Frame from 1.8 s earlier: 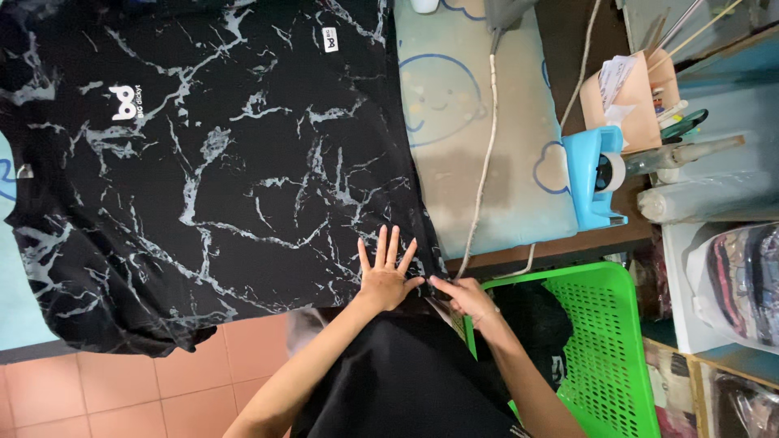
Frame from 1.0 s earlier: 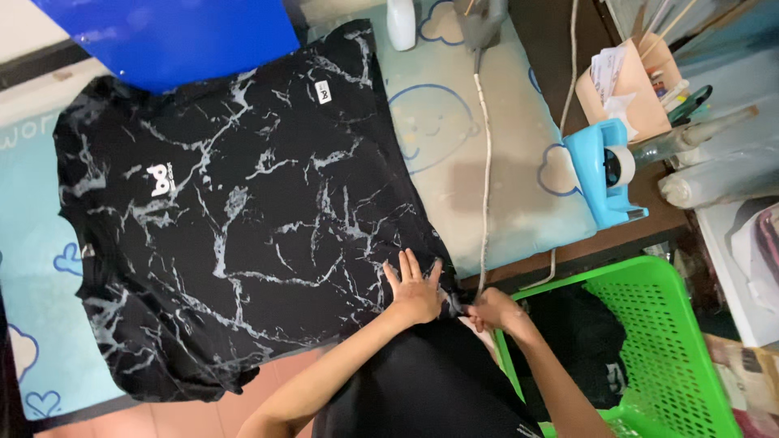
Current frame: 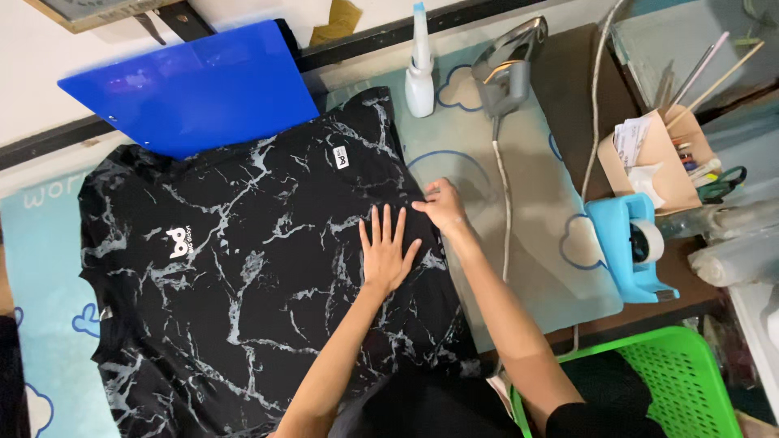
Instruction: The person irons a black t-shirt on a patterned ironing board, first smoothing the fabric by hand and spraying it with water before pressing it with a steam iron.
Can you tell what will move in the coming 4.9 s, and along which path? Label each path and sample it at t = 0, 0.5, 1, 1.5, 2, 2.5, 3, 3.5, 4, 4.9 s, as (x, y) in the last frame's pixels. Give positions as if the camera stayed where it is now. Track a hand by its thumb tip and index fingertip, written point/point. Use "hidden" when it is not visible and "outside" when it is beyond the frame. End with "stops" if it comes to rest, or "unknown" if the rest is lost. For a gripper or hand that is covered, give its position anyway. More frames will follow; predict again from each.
left hand: (420, 241)/(403, 209) (425, 214)/(396, 178) (424, 216)/(405, 180) (432, 209)/(419, 171) (430, 329)/(425, 292) (379, 329)/(353, 304) (173, 396)/(132, 407) (138, 421)/(140, 429) (133, 424)/(134, 432) (281, 366)/(264, 338)
right hand: (411, 204)/(427, 190) (399, 187)/(414, 180) (395, 153)/(404, 138) (386, 98)/(396, 94) (360, 167)/(366, 136) (390, 285)/(385, 256) (301, 328)/(293, 297) (166, 392)/(145, 366) (134, 357)/(118, 331) (404, 301)/(413, 274)

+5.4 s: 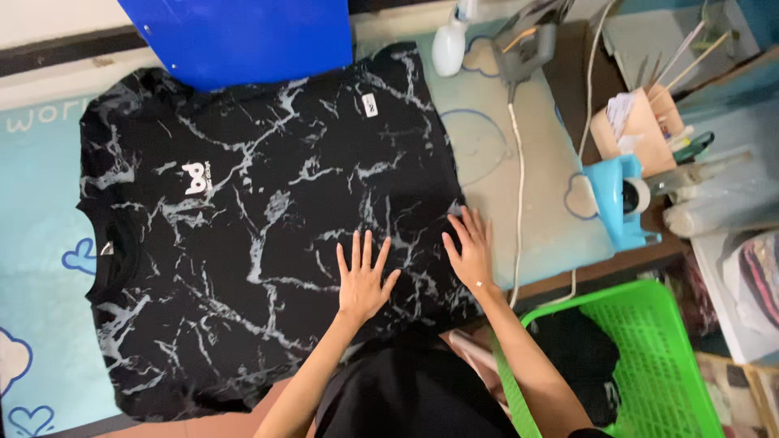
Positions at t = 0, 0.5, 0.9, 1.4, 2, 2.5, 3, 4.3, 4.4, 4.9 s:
white spray bottle with blue nozzle: (452, 40) (450, 45) (447, 50) (447, 166) (329, 233) (315, 395) (426, 410) (303, 369) (308, 342) (395, 276)
left hand: (399, 271)/(390, 238) (408, 240)/(395, 208) (406, 236)/(392, 201) (402, 242)/(388, 210) (218, 339)/(186, 322) (134, 382)/(97, 371) (193, 341)/(169, 315) (171, 335)/(141, 317) (187, 337)/(150, 322) (289, 269)/(260, 251)
right hand: (442, 233)/(447, 211) (446, 53)/(479, 32) (440, 36)/(445, 3) (414, 131)/(416, 132) (256, 214)/(276, 228) (229, 392)/(243, 385) (405, 356)/(408, 373) (218, 361)/(237, 366) (223, 327)/(243, 338) (340, 242)/(352, 245)

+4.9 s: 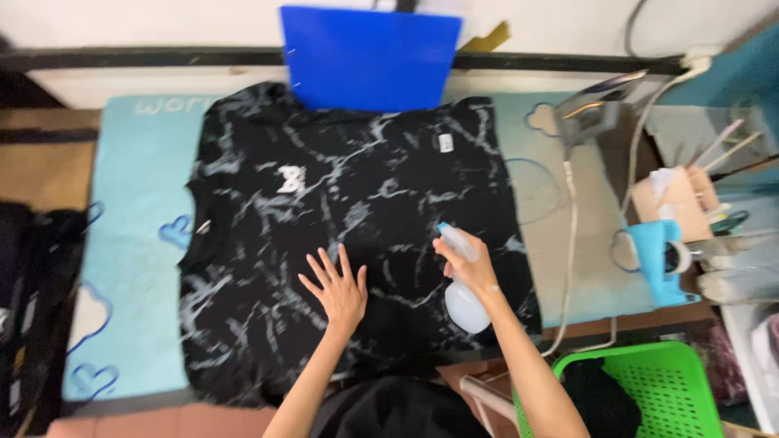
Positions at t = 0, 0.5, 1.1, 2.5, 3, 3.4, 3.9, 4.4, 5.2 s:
black marble-print t-shirt: (355, 234) (355, 234) (355, 234) (355, 234) (355, 234) (355, 234) (368, 224) (363, 225) (363, 229)
white spray bottle with blue nozzle: (463, 288) (529, 134) (519, 115) stops
grey steam iron: (592, 113) (592, 113) (592, 113) (438, 284) (437, 288) (330, 306) (257, 345) (225, 311) (280, 267)
left hand: (365, 267)/(341, 246) (417, 231)/(396, 203) (418, 228)/(399, 202) (341, 282)/(315, 266) (252, 303)/(225, 290) (221, 338)/(195, 322) (218, 374)/(213, 381) (206, 380)/(206, 383) (251, 315)/(228, 294)
right hand: (432, 244)/(439, 250) (531, 115)/(538, 98) (526, 115)/(555, 106) (429, 272)/(446, 273) (427, 276)/(452, 283) (309, 308)/(339, 302) (231, 360)/(259, 339) (194, 323)/(222, 309) (247, 264)/(279, 253)

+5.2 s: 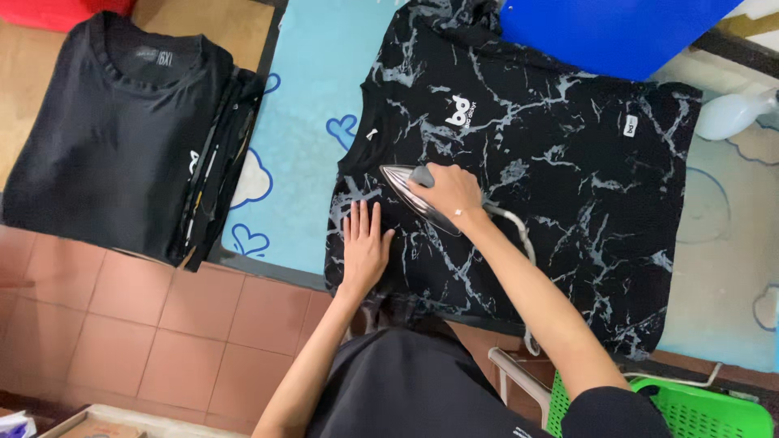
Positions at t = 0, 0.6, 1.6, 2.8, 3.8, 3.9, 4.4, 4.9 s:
grey steam iron: (424, 196) (521, 190) (618, 304) (613, 284) (442, 212) (453, 185) (505, 193) (491, 78)
left hand: (392, 232)/(377, 205) (407, 232)/(392, 202) (404, 227)/(394, 198) (521, 243)/(510, 213) (367, 235)/(345, 213) (368, 235)/(345, 212) (356, 183)/(341, 158) (382, 88)/(368, 87)
right hand: (404, 182)/(429, 181) (521, 160)/(540, 173) (636, 274)/(645, 294) (607, 269)/(622, 280) (434, 200)/(456, 202) (439, 165)/(462, 172) (497, 169)/(523, 184) (479, 61)/(501, 65)

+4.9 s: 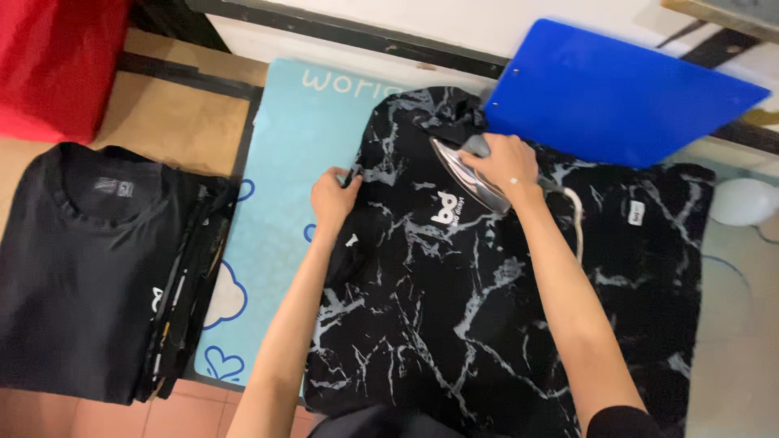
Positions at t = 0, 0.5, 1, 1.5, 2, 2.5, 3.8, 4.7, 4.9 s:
grey steam iron: (472, 173) (397, 142) (398, 135) (404, 287) (471, 271) (551, 331) (747, 337) (744, 348) (744, 348)
left hand: (360, 177)/(346, 175) (342, 180)/(337, 185) (338, 182)/(337, 186) (339, 180)/(336, 183) (382, 316)/(383, 294) (420, 363)/(407, 329) (475, 349)/(459, 328) (325, 289)/(294, 280) (333, 268)/(322, 269)
right hand: (458, 158)/(483, 158) (373, 122)/(398, 124) (378, 109)/(399, 114) (376, 282)/(402, 288) (468, 271)/(490, 279) (569, 334)/(585, 346) outside (442, 361)/(441, 339) (426, 327)/(428, 302)

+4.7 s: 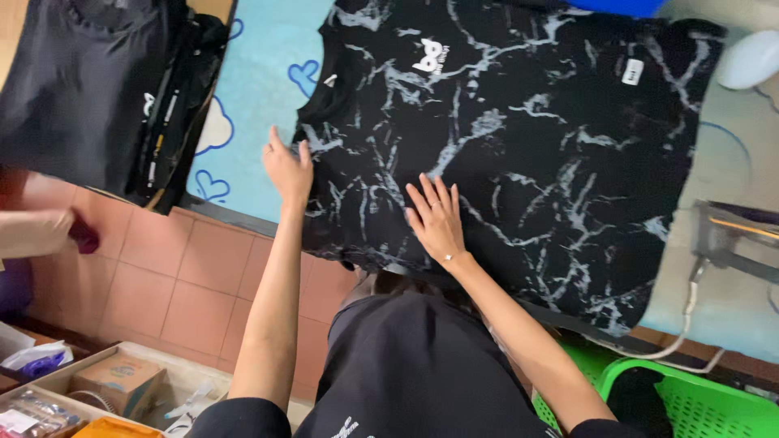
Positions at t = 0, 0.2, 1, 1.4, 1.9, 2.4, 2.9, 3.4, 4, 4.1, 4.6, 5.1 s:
black marble-print t-shirt: (493, 140) (490, 142) (480, 135) (482, 116) (477, 114) (465, 114) (466, 117) (480, 124) (470, 112) stops
grey steam iron: (740, 241) (740, 241) (740, 241) (740, 241) (740, 241) (740, 241) (740, 241) (740, 241) (740, 241) (740, 241) (727, 233) (667, 195)
left hand: (307, 146)/(276, 128) (317, 129)/(307, 132) (344, 27)/(328, 38) (330, 87)/(321, 90) (308, 220)/(304, 212) (281, 199)/(290, 179) (270, 205)/(303, 179) (366, 175)/(376, 149) (385, 207)/(396, 175) (392, 213)/(397, 175) (421, 216)/(400, 174) (412, 215)/(400, 175)
right hand: (410, 209)/(409, 184) (397, 176)/(399, 149) (416, 89)/(428, 64) (423, 72)/(434, 47) (362, 226)/(358, 204) (373, 215)/(366, 201) (353, 236)/(363, 217) (397, 165)/(396, 188) (458, 193)/(457, 199) (523, 213)/(524, 213) (719, 257)/(762, 272) (691, 195)/(719, 214)

